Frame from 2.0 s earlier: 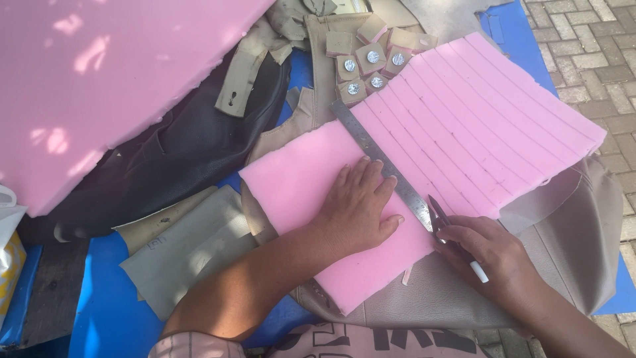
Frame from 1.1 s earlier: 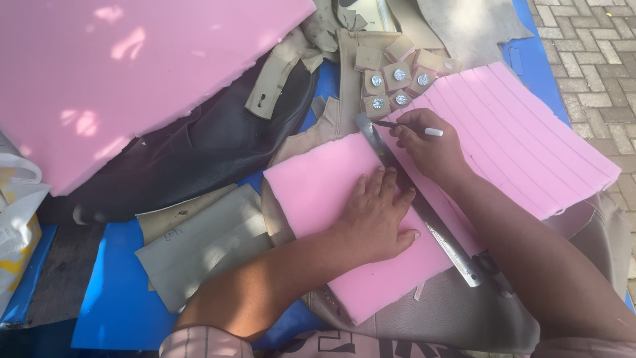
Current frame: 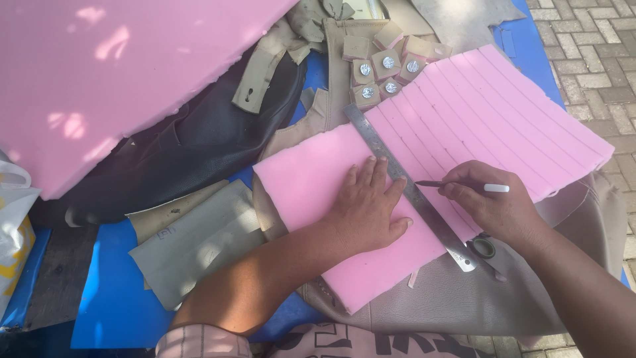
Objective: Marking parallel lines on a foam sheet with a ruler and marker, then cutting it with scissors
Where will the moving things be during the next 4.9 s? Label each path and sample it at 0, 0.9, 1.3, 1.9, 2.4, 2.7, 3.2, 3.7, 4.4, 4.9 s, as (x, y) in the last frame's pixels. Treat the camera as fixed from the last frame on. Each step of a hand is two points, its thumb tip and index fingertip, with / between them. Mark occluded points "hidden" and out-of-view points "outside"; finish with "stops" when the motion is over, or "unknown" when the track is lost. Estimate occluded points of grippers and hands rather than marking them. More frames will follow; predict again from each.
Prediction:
steel ruler: (407, 187) (409, 185) (409, 185) (414, 187) (410, 180) (401, 175) (387, 183) (389, 184) (393, 191) (395, 193)
black marker with white end: (462, 186) (486, 224) (504, 248) (521, 244) (472, 237) (478, 235) (454, 247) (458, 251) (514, 226) (405, 136)
left hand: (408, 222)/(402, 177) (407, 221)/(401, 177) (407, 221)/(402, 178) (405, 221)/(402, 177) (409, 218)/(410, 166) (384, 186)/(378, 148) (389, 220)/(378, 180) (391, 223)/(380, 184) (402, 230)/(391, 182) (402, 229)/(391, 184)
right hand: (447, 187)/(443, 188) (473, 226)/(471, 226) (488, 249)/(487, 249) (492, 252)/(489, 241) (458, 252)/(452, 236) (451, 253)/(459, 238) (434, 257)/(437, 248) (431, 263)/(440, 251) (499, 230)/(487, 222) (397, 140)/(392, 127)

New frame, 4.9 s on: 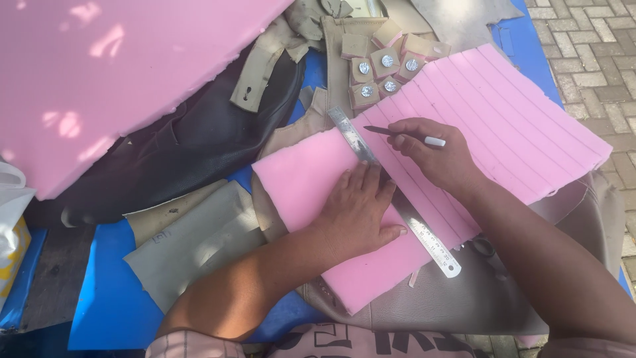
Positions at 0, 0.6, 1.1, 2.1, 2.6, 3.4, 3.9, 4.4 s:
black marker with white end: (404, 135) (379, 127) (394, 149) (443, 205) (482, 246) (488, 246) (502, 262) (447, 259)
right hand: (397, 139)/(392, 126) (373, 129)/(367, 118) (389, 149)/(379, 141) (435, 206)/(425, 200) (472, 245)/(459, 241) (476, 243)/(466, 240) (486, 259)/(477, 259) (442, 255)/(429, 244)

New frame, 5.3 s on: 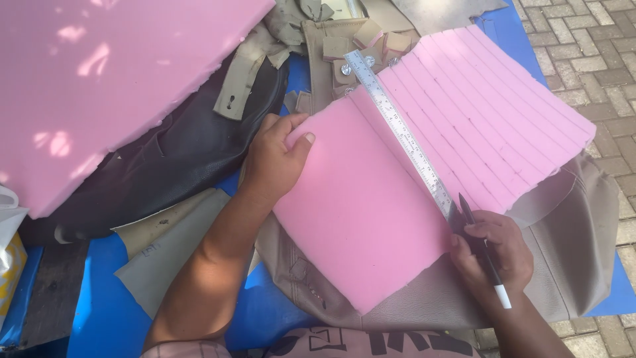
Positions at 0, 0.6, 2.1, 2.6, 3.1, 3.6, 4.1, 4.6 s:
steel ruler: (408, 143) (398, 152) (379, 176) (380, 177) (388, 185) stops
black marker with white end: (484, 251) (470, 248) (443, 250) (475, 245) (481, 191) (387, 120) (376, 122) (398, 144)
left hand: (307, 137)/(305, 115) (321, 151)/(329, 129) (386, 242)/(396, 196) (384, 242)/(394, 198) (385, 243)/(394, 199) (383, 240)/(390, 201) stops
right hand: (457, 234)/(471, 231) (443, 232)/(456, 229) (431, 239)/(424, 230) (445, 239)/(456, 226) (450, 185)/(453, 176) (370, 121)/(367, 115) (361, 125)/(358, 116) (383, 148)/(376, 143)

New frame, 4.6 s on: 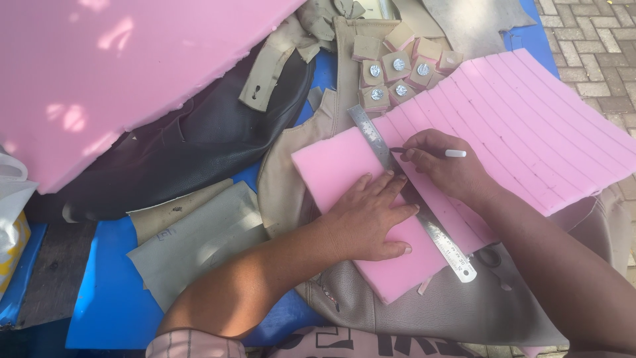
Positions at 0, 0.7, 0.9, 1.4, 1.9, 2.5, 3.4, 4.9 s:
steel ruler: (410, 193) (411, 192) (410, 191) (410, 193) (416, 185) (392, 195) stops
black marker with white end: (427, 151) (462, 194) (471, 201) (531, 265) (506, 259) (475, 287) (464, 290) (398, 127)
left hand: (406, 247)/(414, 207) (406, 248)/(416, 206) (405, 250)/(416, 206) (404, 248)/(415, 205) (406, 247)/(422, 192) (402, 242)/(405, 201) (398, 250)/(402, 212) (399, 248)/(403, 212)
right hand: (413, 153)/(405, 147) (443, 191)/(434, 191) (451, 202)/(444, 205) (505, 267)/(489, 270) (472, 266)/(479, 253) (447, 281)/(455, 275) (435, 287)/(445, 276) (387, 128)/(385, 124)

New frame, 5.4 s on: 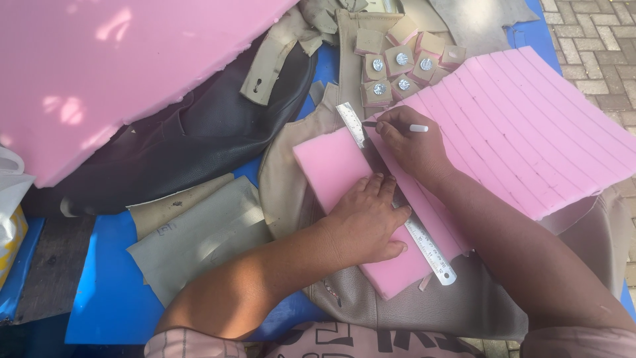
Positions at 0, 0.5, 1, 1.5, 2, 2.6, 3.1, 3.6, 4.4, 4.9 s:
steel ruler: (396, 193) (395, 192) (397, 192) (399, 190) (397, 192) (396, 192) (384, 191) (380, 194) (381, 200) (380, 203)
black marker with white end: (395, 126) (431, 173) (443, 190) (471, 219) (446, 201) (505, 282) (454, 280) (450, 287) (467, 197) (388, 137)
left hand: (402, 243)/(405, 208) (401, 241)/(404, 208) (401, 241)/(403, 212) (403, 244)/(400, 213) (402, 239)/(405, 210) (400, 244)/(397, 213) (397, 253)/(386, 219) (395, 265)/(380, 217) (397, 270)/(398, 221) (393, 266)/(397, 223)
right hand: (384, 126)/(380, 120) (417, 172)/(411, 168) (427, 188)/(422, 183) (452, 215)/(446, 220) (430, 199)/(426, 193) (485, 278)/(481, 283) (429, 284)/(436, 274) (428, 289)/(432, 283) (451, 194)/(454, 182) (377, 141)/(381, 132)

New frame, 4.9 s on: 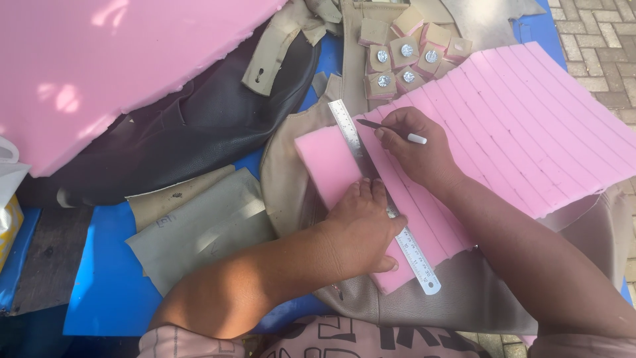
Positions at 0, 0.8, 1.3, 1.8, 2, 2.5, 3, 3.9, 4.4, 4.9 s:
steel ruler: (383, 197) (382, 197) (383, 197) (383, 199) (375, 203) (367, 200) (368, 203) (371, 206) stops
black marker with white end: (392, 130) (408, 168) (469, 267) (463, 288) (442, 287) (433, 301) (439, 299) (468, 286) (426, 190) (425, 158)
left hand: (395, 260)/(400, 217) (392, 261)/(388, 211) (392, 264)/(383, 219) (391, 267)/(381, 222) (388, 263)/(373, 225) (395, 264)/(377, 215) stops
right hand: (380, 134)/(385, 125) (399, 172)/(396, 162) (457, 274)/(450, 266) (436, 313)/(443, 285) (414, 311)/(422, 284) (417, 307)/(418, 300) (423, 307)/(423, 299) (462, 301)/(450, 281) (414, 195)/(409, 187) (422, 161)/(420, 148)

